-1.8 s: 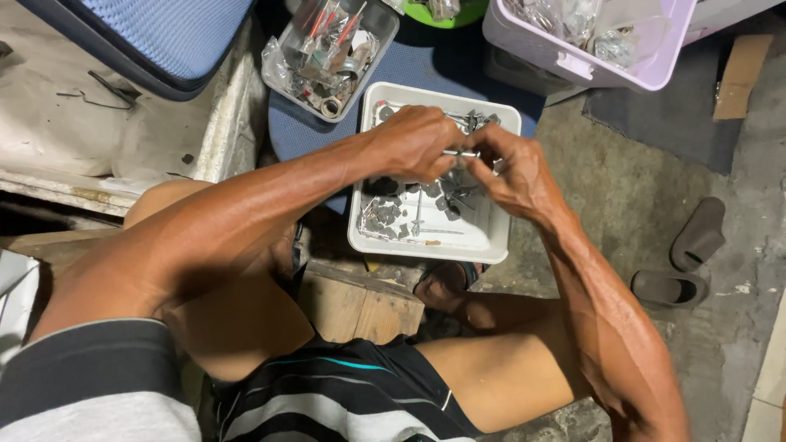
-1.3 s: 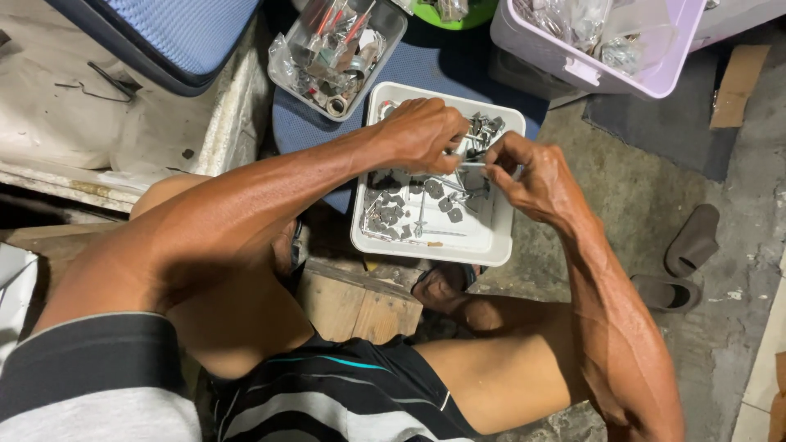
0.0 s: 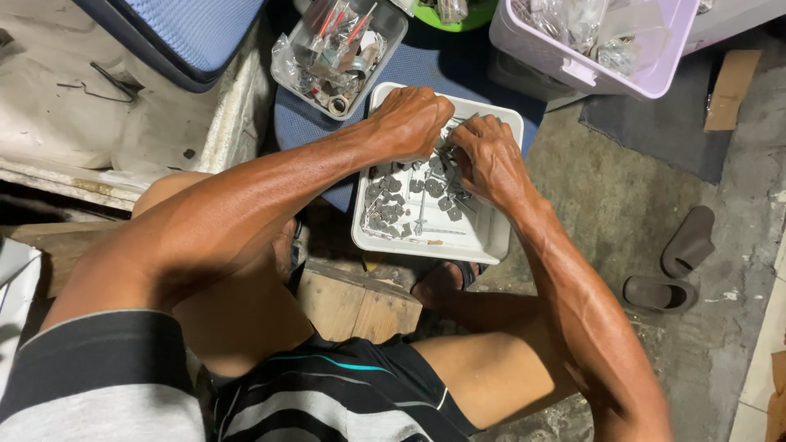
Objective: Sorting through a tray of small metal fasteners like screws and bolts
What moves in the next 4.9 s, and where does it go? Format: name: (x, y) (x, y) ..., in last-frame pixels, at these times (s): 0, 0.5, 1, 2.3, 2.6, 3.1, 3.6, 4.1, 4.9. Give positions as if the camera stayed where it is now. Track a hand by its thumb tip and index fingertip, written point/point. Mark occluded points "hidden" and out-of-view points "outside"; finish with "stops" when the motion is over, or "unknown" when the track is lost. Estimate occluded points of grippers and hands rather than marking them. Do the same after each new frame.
long silver screw: hidden hidden hidden hidden hidden (481, 158) (481, 156) (495, 142) hidden
left hand: (435, 131)/(423, 127) (453, 140)/(449, 145) (463, 132)/(456, 136) (448, 153)/(444, 152) (455, 145)/(442, 147) (468, 149)/(473, 153) (466, 148)/(458, 156) (481, 137)/(479, 135) (450, 149)/(444, 141)
right hand: (459, 152)/(456, 148) (483, 146)/(479, 140) (491, 144)/(492, 133) (487, 180)/(488, 181) (484, 165)/(481, 153) (494, 170)/(492, 161) (493, 164)/(493, 149) (496, 149)/(498, 137) (493, 156)/(498, 150)

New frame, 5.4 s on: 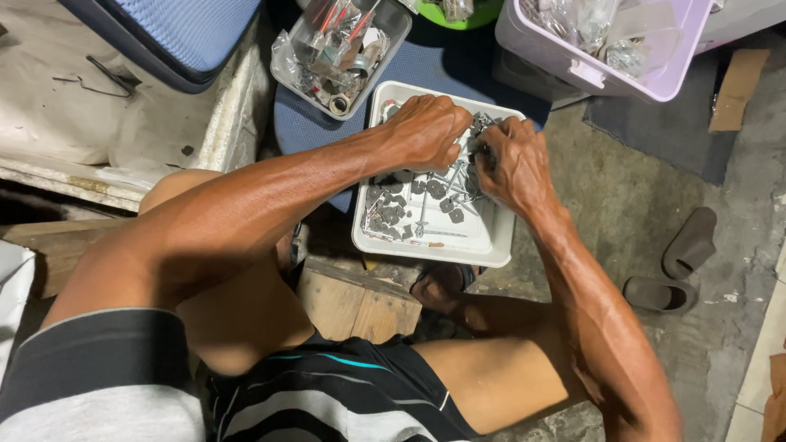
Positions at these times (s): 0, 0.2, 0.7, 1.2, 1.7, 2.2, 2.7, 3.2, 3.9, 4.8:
left hand: (455, 150)/(446, 141) (457, 146)/(448, 138) (472, 147)/(461, 145) (480, 143)/(476, 146) (483, 159)/(486, 148) (460, 143)/(453, 134) (452, 145)/(440, 140) (469, 141)/(459, 144) (483, 153)/(482, 140) (452, 150)/(448, 145)
right hand: (481, 163)/(484, 148) (487, 164)/(487, 148) (501, 148)/(507, 136) (486, 152)/(488, 142) (491, 149)/(496, 141) (492, 157)/(492, 153) (496, 141)/(498, 128) (491, 143)/(495, 128) (504, 155)/(502, 144) (503, 168)/(502, 155)

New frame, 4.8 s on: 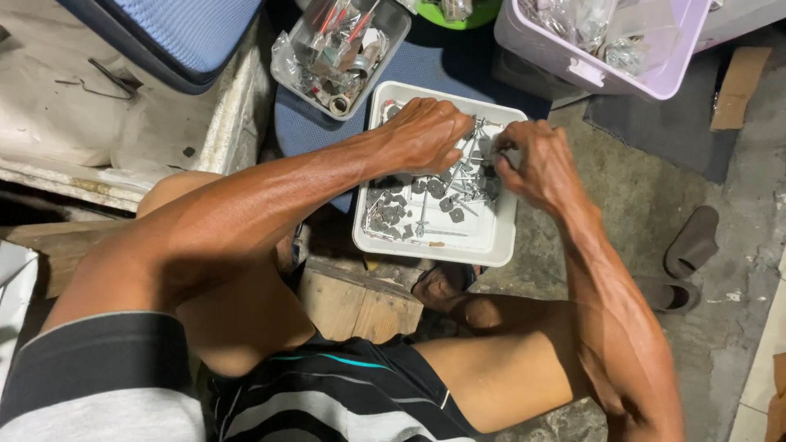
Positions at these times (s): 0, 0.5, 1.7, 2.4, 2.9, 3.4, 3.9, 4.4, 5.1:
long silver screw: hidden hidden hidden (476, 134) (484, 140) (481, 161) hidden hidden hidden
long silver screw: hidden hidden hidden hidden hidden hidden hidden (475, 126) (483, 141)
left hand: (453, 149)/(448, 144) (471, 142)/(467, 146) (458, 138)/(457, 126) (457, 133)/(452, 132) (461, 140)/(448, 145) (452, 155)/(444, 145) (453, 144)/(444, 126) (457, 131)/(446, 126) (467, 144)/(447, 153)
right hand: (503, 167)/(502, 154) (510, 153)/(508, 130) (485, 157)/(487, 151) (489, 148)/(493, 131) (499, 151)/(499, 141) (497, 164)/(498, 162) (481, 142)/(485, 127) (493, 136)/(488, 129) (499, 146)/(494, 136)

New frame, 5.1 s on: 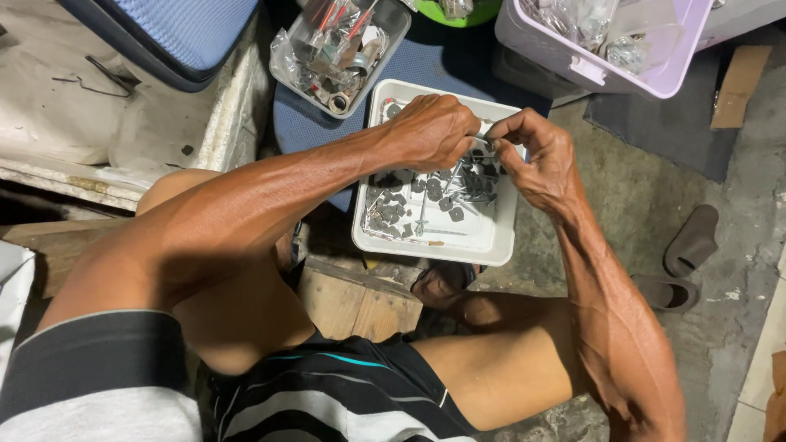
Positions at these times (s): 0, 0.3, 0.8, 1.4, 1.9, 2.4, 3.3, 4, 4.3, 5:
long silver screw: hidden hidden hidden (496, 170) (494, 173) (490, 179) (469, 153) hidden hidden hidden
left hand: (467, 142)/(446, 150) (469, 138)/(452, 153) (470, 150)/(463, 142) (426, 112)/(422, 125) (448, 174)/(444, 171) (465, 149)/(460, 158) (480, 145)/(471, 151) (390, 125)/(409, 146) (390, 133)/(406, 144) (398, 120)/(406, 131)
right hand: (499, 144)/(493, 133) (487, 144)/(486, 133) (494, 153)/(496, 154) (498, 178)/(503, 175) (499, 180)/(505, 171) (499, 187)/(497, 182) (469, 164)/(484, 162) (461, 166)/(461, 155) (467, 168)/(461, 166) (497, 173)/(500, 171)

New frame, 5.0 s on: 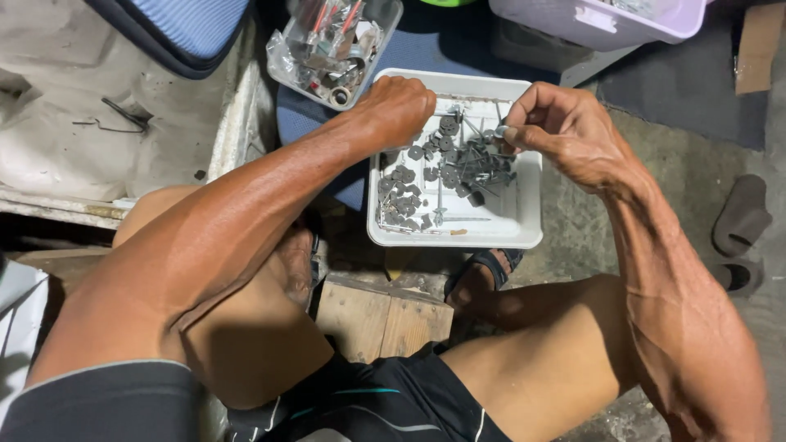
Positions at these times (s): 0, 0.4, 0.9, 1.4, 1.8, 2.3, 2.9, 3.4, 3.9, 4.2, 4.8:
long silver screw: (499, 117) (487, 115) (479, 122) (472, 125) (469, 121) (463, 110) hidden hidden hidden hidden hidden
left hand: (398, 108)/(408, 119) (398, 102)/(408, 123) (408, 131)/(415, 128) (457, 118)/(459, 117) (452, 121)/(456, 116) (465, 114)/(463, 111) (431, 132)/(437, 138) (440, 126)/(445, 143) (461, 131)/(460, 130) (474, 136)/(467, 130) (422, 94)/(434, 111)
right hand: (508, 134)/(511, 131) (510, 124)/(504, 111) (497, 133)/(491, 125) (486, 141)/(479, 139) (487, 137)/(481, 132) (471, 117)/(479, 114) (472, 148)/(465, 145) (503, 141)/(489, 145) (493, 148)/(489, 148) (490, 135)/(490, 128) (458, 141)/(462, 139)

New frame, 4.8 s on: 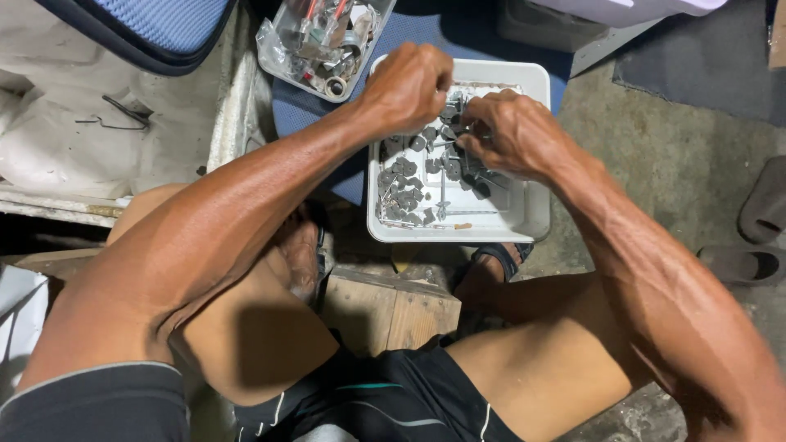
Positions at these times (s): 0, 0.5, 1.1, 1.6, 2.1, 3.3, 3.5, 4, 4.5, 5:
long silver screw: hidden (482, 145) (492, 111) (488, 107) (482, 98) hidden hidden hidden hidden hidden
long silver screw: hidden hidden hidden hidden hidden (486, 117) (486, 115) (489, 100) hidden hidden
left hand: (426, 84)/(439, 102) (430, 99)/(427, 109) (460, 107)/(462, 114) (473, 106)/(472, 111) (485, 94)/(477, 98) (478, 104)/(475, 109) (478, 108)/(474, 107) (479, 105)/(483, 100) (426, 95)/(441, 103) (428, 110)/(436, 111)
right hand: (465, 133)/(469, 131) (480, 132)/(483, 125) (499, 114)/(510, 98) (492, 111)/(504, 95) (472, 111)/(498, 97) (505, 131)/(500, 138) (504, 129)/(500, 135) (493, 107)/(504, 105) (473, 119)/(465, 119) (464, 116)/(465, 116)

